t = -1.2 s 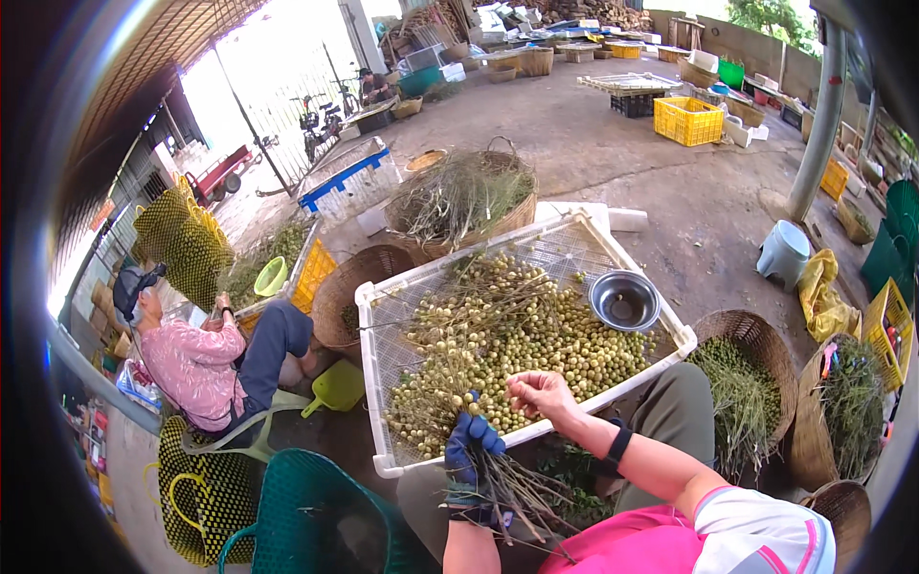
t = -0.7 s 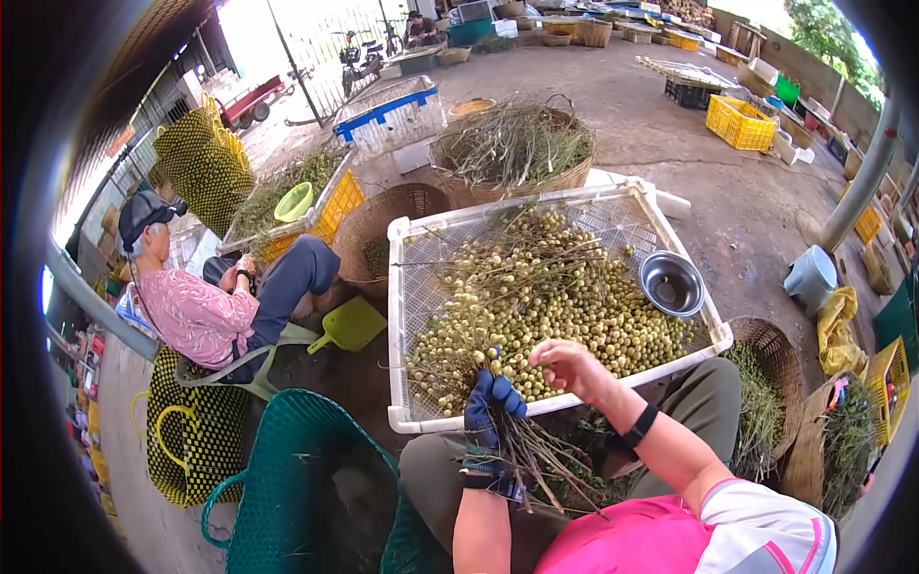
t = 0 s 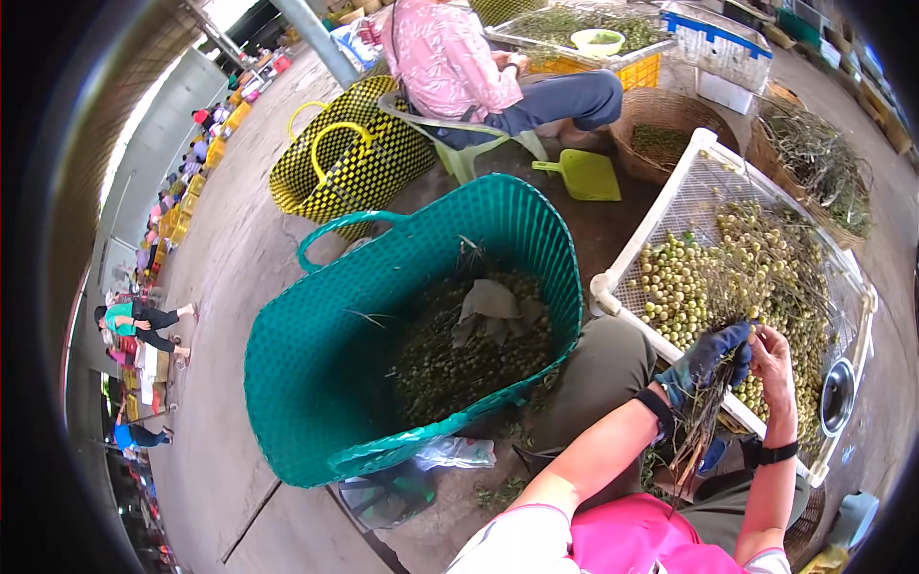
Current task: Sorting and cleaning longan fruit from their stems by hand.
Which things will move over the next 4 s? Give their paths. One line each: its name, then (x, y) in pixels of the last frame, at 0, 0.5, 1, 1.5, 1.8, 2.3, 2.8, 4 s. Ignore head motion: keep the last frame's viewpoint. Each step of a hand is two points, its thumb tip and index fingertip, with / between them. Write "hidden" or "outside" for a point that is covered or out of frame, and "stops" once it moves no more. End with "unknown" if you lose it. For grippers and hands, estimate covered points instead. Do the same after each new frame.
bunch of longan stems with fruit: (722, 359) (727, 350) (722, 340) (728, 341) (726, 335) (722, 332) (719, 329) (721, 336)
left hand: (743, 323)/(747, 342) (741, 324)/(749, 338) (725, 320)/(729, 344) (737, 328)/(745, 338) (736, 332)/(741, 335) (731, 332)/(735, 337) (730, 329)/(728, 341) (734, 339)/(731, 347)
right hand: (749, 333)/(748, 336) (746, 344)/(744, 339) (745, 327)/(740, 334) (755, 333)/(748, 336) (759, 320)/(745, 333) (772, 326)/(764, 325) (754, 321)/(747, 319) (768, 331)/(761, 329)

